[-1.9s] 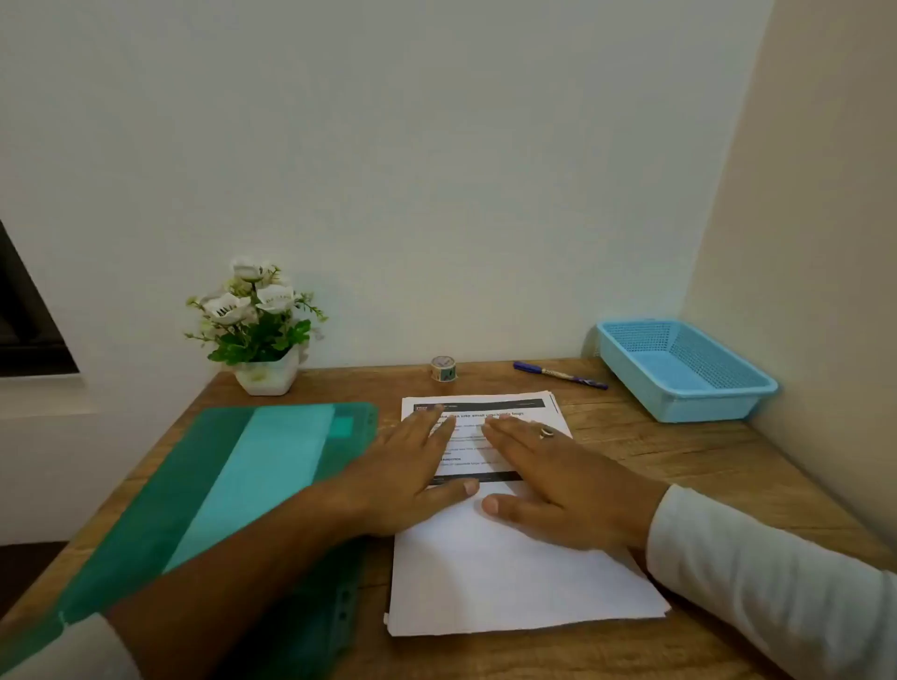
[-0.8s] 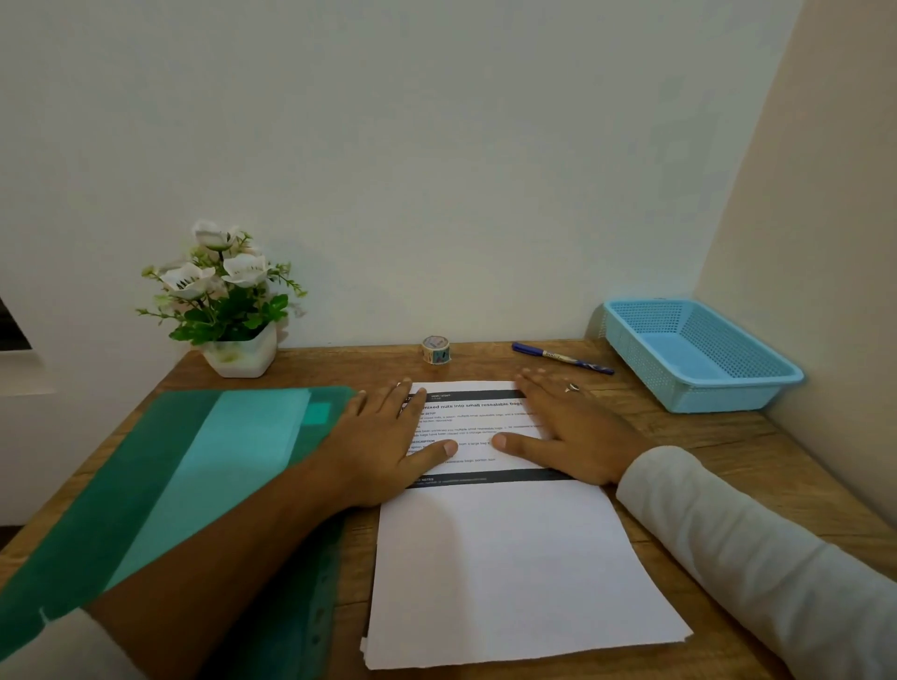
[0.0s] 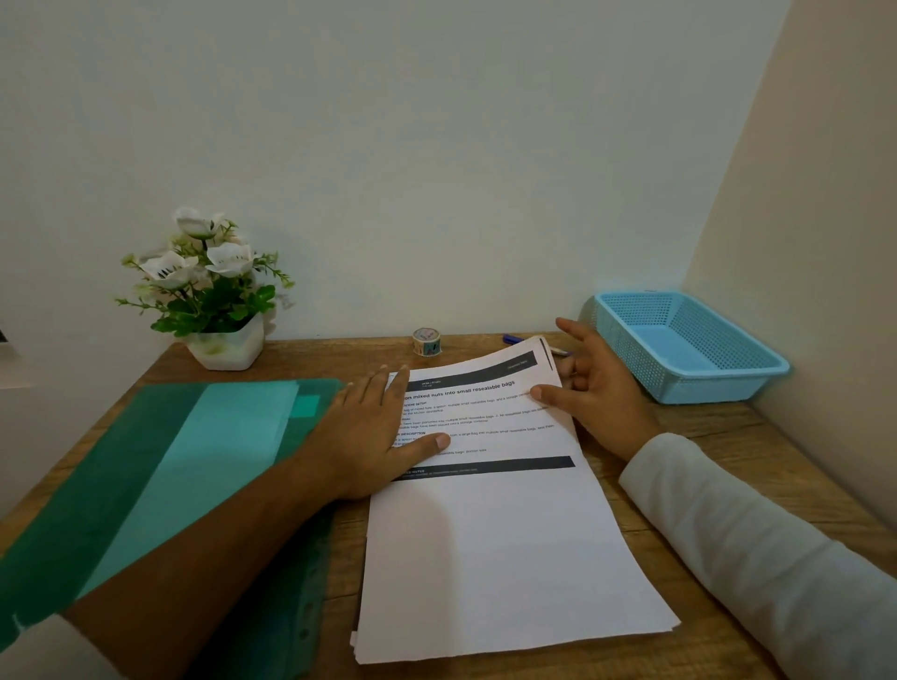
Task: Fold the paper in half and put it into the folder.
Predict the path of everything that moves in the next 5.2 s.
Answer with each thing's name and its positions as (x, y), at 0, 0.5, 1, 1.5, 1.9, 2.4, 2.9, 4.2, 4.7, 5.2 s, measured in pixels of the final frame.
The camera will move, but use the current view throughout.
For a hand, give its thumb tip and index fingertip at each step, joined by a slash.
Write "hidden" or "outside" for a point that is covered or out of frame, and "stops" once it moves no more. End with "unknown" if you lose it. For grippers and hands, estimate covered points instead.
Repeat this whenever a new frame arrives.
white printed paper sheet: (488, 488) (491, 488) (497, 482) (489, 486) (485, 481) (486, 481) (486, 506) (499, 473) (497, 497) (486, 507)
left hand: (444, 433)/(408, 361) (416, 408)/(370, 354) (422, 413)/(382, 348) (390, 372)/(376, 374) (380, 361)/(388, 359) (377, 360)/(379, 357) (410, 391)/(407, 361) (394, 380)/(398, 364) (397, 397)/(425, 407) (446, 430)/(451, 392)
right hand: (535, 391)/(559, 324) (538, 389)/(544, 341) (541, 380)/(554, 377) (538, 386)/(553, 387) (537, 383)/(551, 388) (541, 370)/(545, 344) (524, 376)/(526, 363) (547, 380)/(543, 356) (541, 415)/(524, 406) (464, 453)/(475, 401)

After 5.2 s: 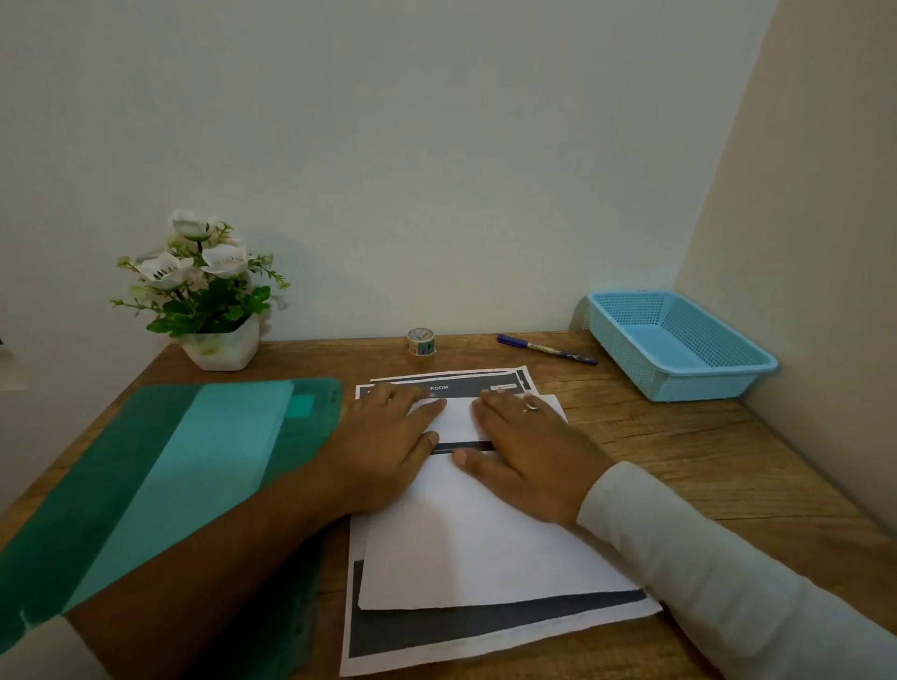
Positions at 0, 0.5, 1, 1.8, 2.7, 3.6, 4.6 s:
white printed paper sheet: (479, 505) (480, 496) (475, 500) (485, 493) (485, 451) (454, 458) (467, 456)
left hand: (439, 428)/(444, 391) (438, 432)/(408, 385) (433, 426)/(422, 379) (431, 424)/(412, 377) (439, 415)/(434, 405) (441, 427)/(446, 385) (436, 432)/(406, 384)
right hand: (456, 450)/(469, 400) (490, 441)/(518, 387) (448, 456)/(456, 400) (500, 430)/(513, 376) (528, 404)/(526, 392) (459, 441)/(457, 397) (485, 423)/(519, 379)

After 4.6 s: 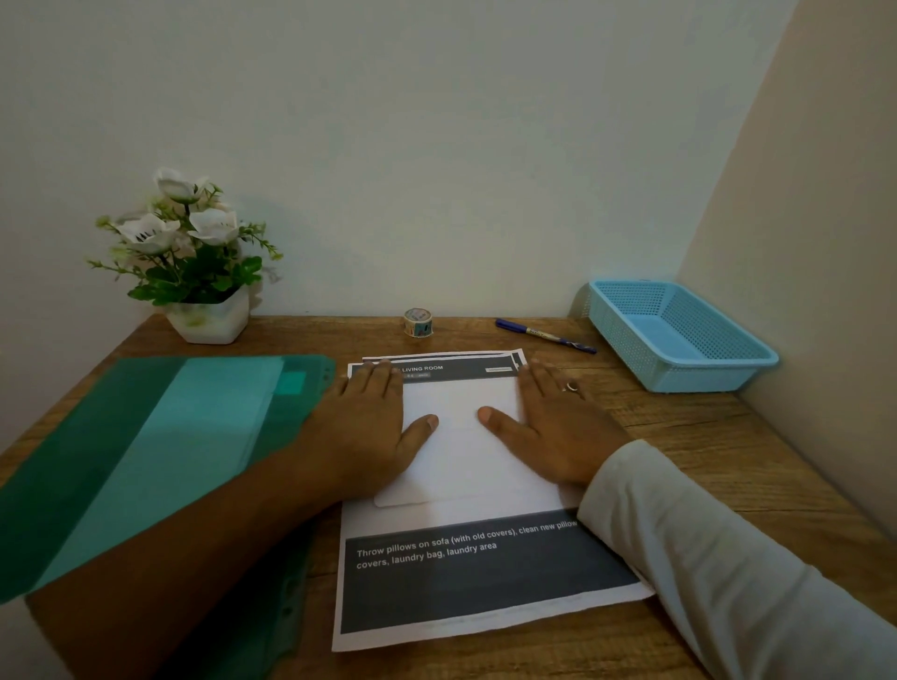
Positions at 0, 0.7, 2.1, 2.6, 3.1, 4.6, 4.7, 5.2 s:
white printed paper sheet: (462, 440) (464, 437) (472, 423) (478, 407) (470, 406) (444, 417) (439, 417) (448, 415)
left hand: (432, 414)/(402, 365) (434, 414)/(398, 371) (420, 388)/(422, 373) (421, 407)/(422, 401) (453, 434)/(440, 422) (436, 421)/(427, 370) (435, 421)/(430, 370) (445, 423)/(412, 371)
right hand: (483, 407)/(518, 364) (490, 404)/(519, 358) (536, 390)/(536, 351) (556, 379)/(555, 369) (502, 426)/(512, 399) (458, 429)/(457, 377) (453, 432)/(449, 379) (460, 427)/(483, 369)

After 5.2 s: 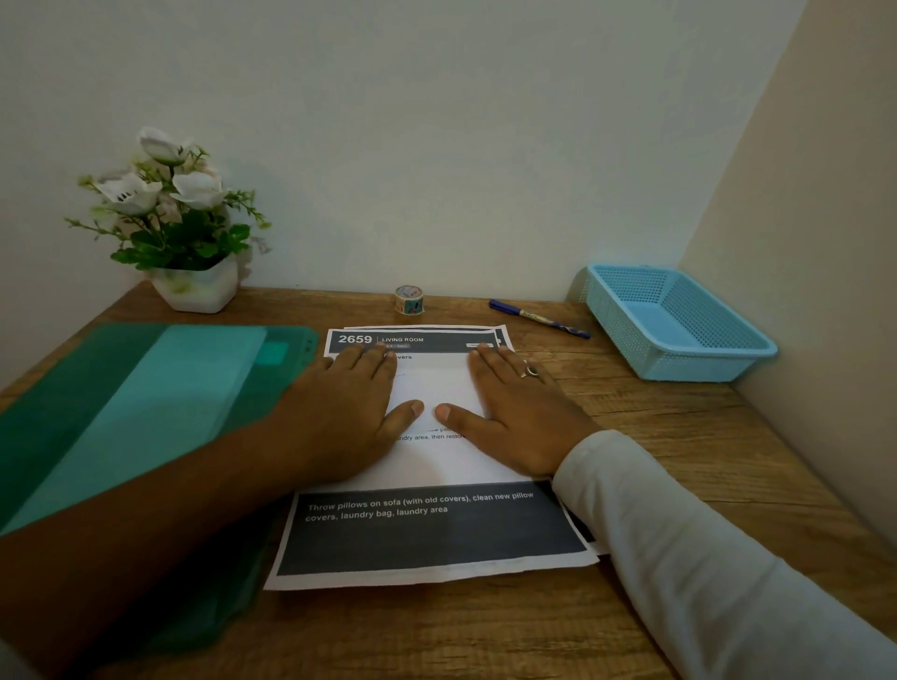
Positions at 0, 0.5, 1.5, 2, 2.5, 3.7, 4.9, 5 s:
white printed paper sheet: (430, 393) (439, 393) (431, 331) (448, 327) (461, 321) (424, 327) (423, 333) (424, 337)
left hand: (424, 399)/(397, 347) (427, 407)/(379, 367) (396, 284)/(410, 277) (372, 310)/(378, 311) (405, 344)/(404, 343) (420, 278)/(431, 274) (329, 251)/(340, 260) (328, 254)/(337, 263)
right hand: (442, 404)/(471, 348) (454, 397)/(494, 345) (489, 322)/(483, 343) (556, 282)/(552, 275) (493, 279)/(493, 269) (444, 288)/(440, 297) (504, 321)/(497, 333) (511, 324)/(503, 334)

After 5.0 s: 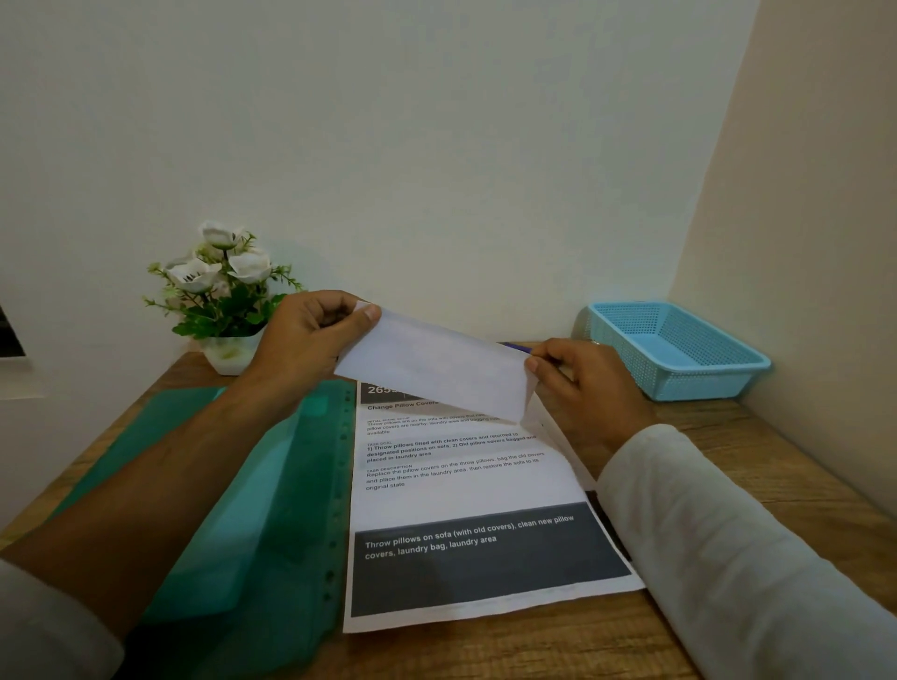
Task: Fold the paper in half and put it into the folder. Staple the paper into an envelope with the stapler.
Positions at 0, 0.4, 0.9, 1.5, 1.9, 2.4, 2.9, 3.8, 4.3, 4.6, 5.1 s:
white printed paper sheet: (462, 373) (462, 374) (460, 372) (496, 416) (478, 417) (511, 425) stops
green plastic folder: (224, 505) (224, 505) (224, 505) (224, 505) (224, 505) (214, 513) (188, 532) (191, 531) (187, 516) (182, 518) (190, 506)
white envelope: hidden hidden hidden hidden hidden hidden hidden hidden (148, 585) (148, 576) (114, 624)
left hand: (373, 309)/(381, 316) (403, 320)/(407, 331) (381, 315)/(395, 324) (428, 442)/(422, 396) (355, 430)/(359, 404) (134, 631)/(161, 585) outside (90, 650)/(138, 590) (81, 588)/(130, 554) (75, 579)/(124, 552) (90, 606)/(128, 585)
right hand: (533, 358)/(527, 368) (508, 354)/(507, 338) (530, 351)/(523, 364) (556, 406)/(554, 405) (476, 409)/(476, 391) (241, 560)/(248, 557) (199, 608)/(243, 569) (173, 626)/(175, 575) (156, 632)/(157, 583) (167, 614)/(151, 556) (89, 670)/(131, 646)

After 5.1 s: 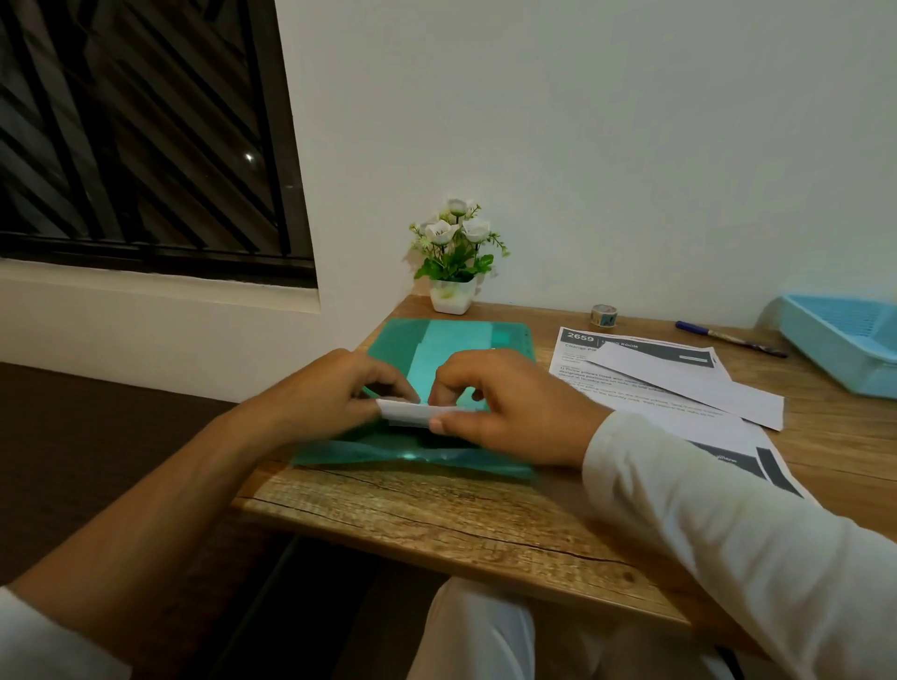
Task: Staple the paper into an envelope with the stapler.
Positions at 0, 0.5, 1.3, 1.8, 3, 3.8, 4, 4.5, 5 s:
white printed paper sheet: (687, 383) (687, 383) (687, 383) (687, 383) (687, 383) (687, 383) (687, 370) (702, 408) (771, 372)
white envelope: (421, 412) (421, 408) (638, 168) (680, 295) (622, 329) (593, 312) stops
small yellow-green stapler: hidden hidden hidden hidden hidden (634, 362) (637, 357) (639, 361) (631, 343)
left hand: (399, 407)/(418, 401) (401, 406)/(417, 404) (533, 242)/(555, 223) (596, 313)/(612, 306) (620, 342)/(633, 320) (628, 354)/(630, 346) (622, 350)/(637, 345) (617, 360)/(643, 349) (629, 352)/(641, 331)
right hand: (427, 417)/(442, 416) (451, 418)/(444, 407) (681, 192)/(663, 172) (784, 245)/(705, 293) (672, 351)/(663, 343) (661, 385)/(687, 355) (663, 388)/(684, 349) (700, 377)/(689, 370) (762, 295)/(764, 341)

